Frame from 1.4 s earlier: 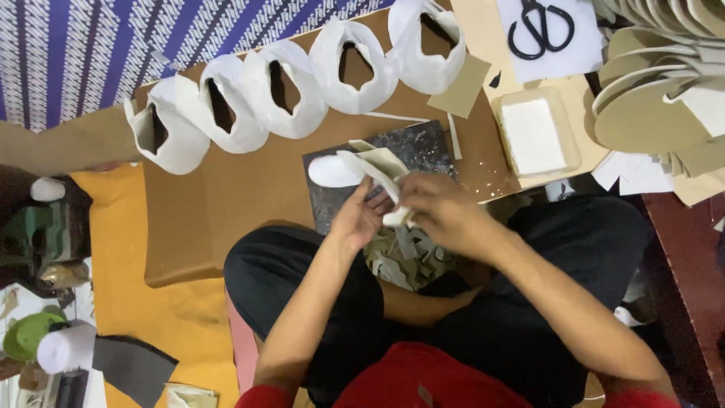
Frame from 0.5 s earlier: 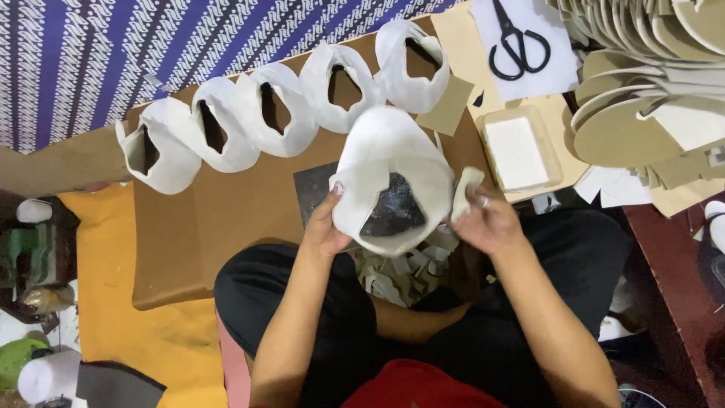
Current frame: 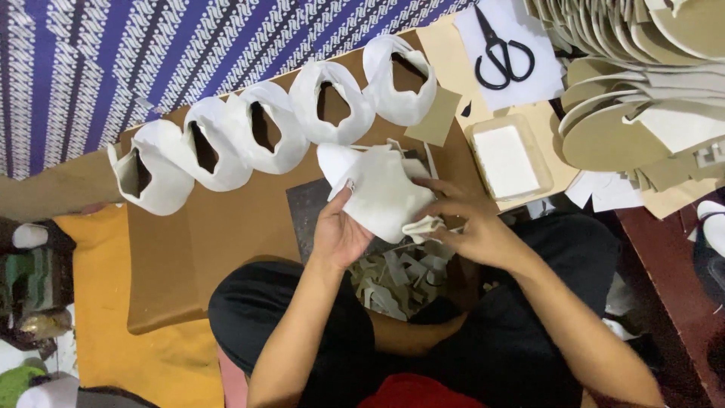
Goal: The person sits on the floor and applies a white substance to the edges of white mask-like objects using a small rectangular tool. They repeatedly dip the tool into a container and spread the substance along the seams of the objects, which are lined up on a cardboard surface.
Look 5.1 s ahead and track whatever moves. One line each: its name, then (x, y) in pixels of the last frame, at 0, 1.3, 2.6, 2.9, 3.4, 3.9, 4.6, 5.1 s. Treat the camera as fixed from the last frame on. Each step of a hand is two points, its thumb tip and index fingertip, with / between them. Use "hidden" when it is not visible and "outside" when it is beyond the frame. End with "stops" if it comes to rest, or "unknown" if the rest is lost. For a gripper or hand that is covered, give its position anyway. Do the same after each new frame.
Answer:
white shoe upper: (376, 190) (451, 55) stops
white shoe upper with tan lining: hidden outside outside outside outside (420, 154) (379, 197) (378, 160)
small folded foam glue applicator: (423, 229) (470, 83) (641, 13) (655, 12) (585, 71) (507, 137) (435, 191) (438, 144)
left hand: (348, 185)/(368, 175) (367, 204)/(365, 205) (377, 203)/(367, 190) (374, 206)/(367, 192) (379, 202)/(375, 192) (311, 154)/(366, 136) (359, 201)/(357, 174) (389, 229)/(388, 211)
right hand: (425, 232)/(417, 218) (486, 84)/(471, 80) (648, 13)/(668, 19) (663, 18)/(673, 9) outside (519, 125)/(504, 110) (442, 188)/(439, 185) (427, 145)/(418, 145)

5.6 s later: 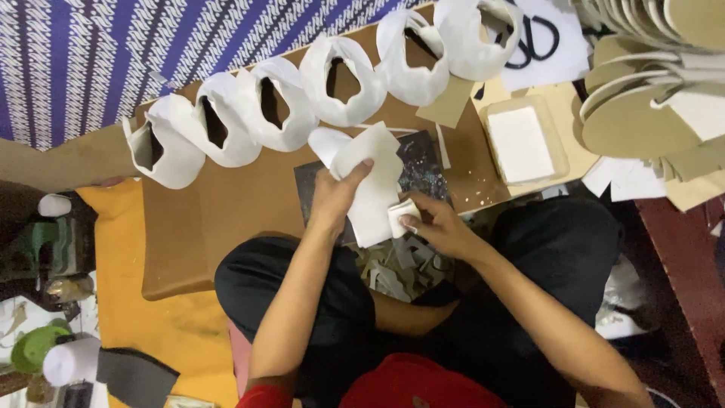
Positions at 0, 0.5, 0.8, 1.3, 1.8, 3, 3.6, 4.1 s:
white shoe upper with tan lining: (365, 181) (393, 178) (395, 178) (382, 173) (378, 182) (386, 176) (388, 188) (388, 188)
small folded foam glue applicator: (403, 218) (406, 220) (404, 224) (408, 212) (412, 220) (463, 129) (410, 151) (420, 159)
left hand: (371, 161)/(360, 163) (391, 151)/(359, 147) (400, 150)/(375, 150) (362, 156)/(331, 134) (411, 180)/(415, 163) (368, 165)/(348, 139) (400, 157)/(399, 144) (414, 174)/(402, 152)
right hand: (403, 216)/(399, 210) (403, 222)/(402, 217) (399, 224)/(403, 219) (410, 212)/(410, 211) (412, 220)/(415, 217) (461, 136)/(473, 125) (405, 163)/(421, 143) (418, 160)/(424, 139)

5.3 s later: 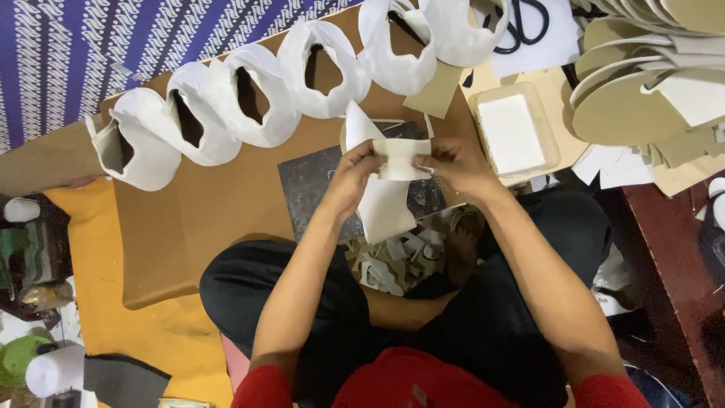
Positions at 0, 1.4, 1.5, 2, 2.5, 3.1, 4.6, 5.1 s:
white shoe upper with tan lining: (379, 190) (379, 190) (380, 181) (380, 175) (394, 173) (362, 163) (359, 174) (353, 177)
small folded foam glue applicator: (402, 159) (417, 162) (438, 144) (525, 111) (524, 105) (491, 134) (385, 147) (358, 144)
left hand: (386, 160)/(392, 150) (400, 160)/(382, 144) (383, 151)/(351, 140) (376, 156)/(341, 149) (362, 156)/(367, 155) (345, 160)/(344, 158) (373, 195)/(352, 183) (374, 196)/(354, 196)
right hand: (414, 164)/(416, 151) (419, 170)/(424, 153) (450, 155)/(453, 134) (538, 118)/(541, 110) (529, 115)/(536, 112) (492, 138)/(498, 131) (386, 152)/(389, 140) (365, 146)/(366, 143)

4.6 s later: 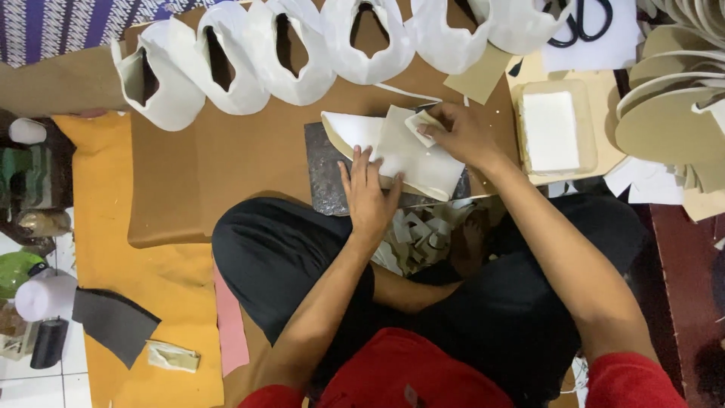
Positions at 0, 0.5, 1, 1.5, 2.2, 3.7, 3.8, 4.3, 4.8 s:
small folded foam glue applicator: (424, 127) (395, 120) (409, 93) (435, 113) (446, 107) (465, 170) (475, 180) (454, 147) (441, 182)
left hand: (403, 176)/(384, 160) (404, 177)/(384, 175) (404, 178)/(385, 173) (412, 184)/(383, 174) (409, 177)/(395, 147) (422, 163)/(417, 161) (435, 173)/(419, 162) (435, 191)/(415, 156) (426, 193)/(416, 148)
right hand: (425, 132)/(429, 120) (402, 124)/(404, 120) (409, 93)/(410, 85) (435, 116)/(436, 109) (443, 114)/(446, 101) (464, 181)/(458, 171) (467, 185)/(461, 175) (464, 150)/(457, 145) (450, 175)/(435, 174)

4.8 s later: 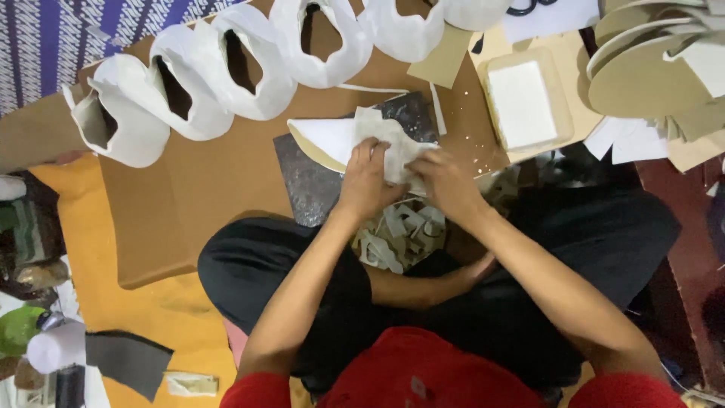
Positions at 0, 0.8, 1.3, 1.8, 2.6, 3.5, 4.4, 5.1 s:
small folded foam glue applicator: (415, 170) (403, 111) (442, 161) (462, 167) (398, 170) (413, 136) (412, 131) (417, 124)
left hand: (404, 183)/(387, 140) (397, 177)/(394, 162) (406, 179)/(406, 147) (434, 197)/(425, 158) (388, 160)/(386, 150) (386, 167)/(383, 144) stops
right hand: (422, 161)/(408, 162) (408, 115)/(407, 107) (447, 159)/(437, 153) (463, 165)/(457, 157) (406, 164)/(396, 158) (417, 143)/(406, 136) (416, 128)/(409, 125) (419, 130)/(415, 126)

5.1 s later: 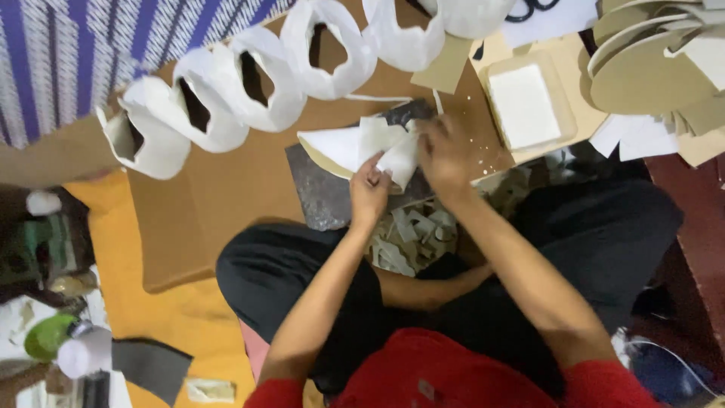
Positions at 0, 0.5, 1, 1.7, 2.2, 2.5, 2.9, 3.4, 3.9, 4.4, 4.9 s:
white shoe upper with tan lining: (365, 150) (372, 148) (382, 188) (390, 176) (392, 173) (391, 175) (390, 171) (384, 172) (392, 166) (396, 170) (396, 177)
small folded foam glue applicator: (416, 130) (438, 168) (413, 181) (540, 90) (520, 84) (528, 83) (506, 119) (395, 136) (418, 147) (432, 162) (406, 135)
left hand: (387, 173)/(382, 154) (362, 163)/(356, 132) (308, 137)/(348, 144) (391, 154)/(379, 125) (393, 155)/(383, 126) (379, 177)/(375, 152) (367, 186)/(363, 157) (368, 193)/(351, 157) (369, 197)/(368, 157) stops
right hand: (418, 136)/(413, 133) (446, 167)/(430, 161) (415, 183)/(407, 165) (535, 101)/(543, 86) (523, 92)/(531, 84) (527, 93)/(535, 86) (500, 123)/(505, 108) (393, 149)/(393, 145) (412, 150)/(411, 153) (434, 160)/(429, 164) (403, 145)/(395, 139)

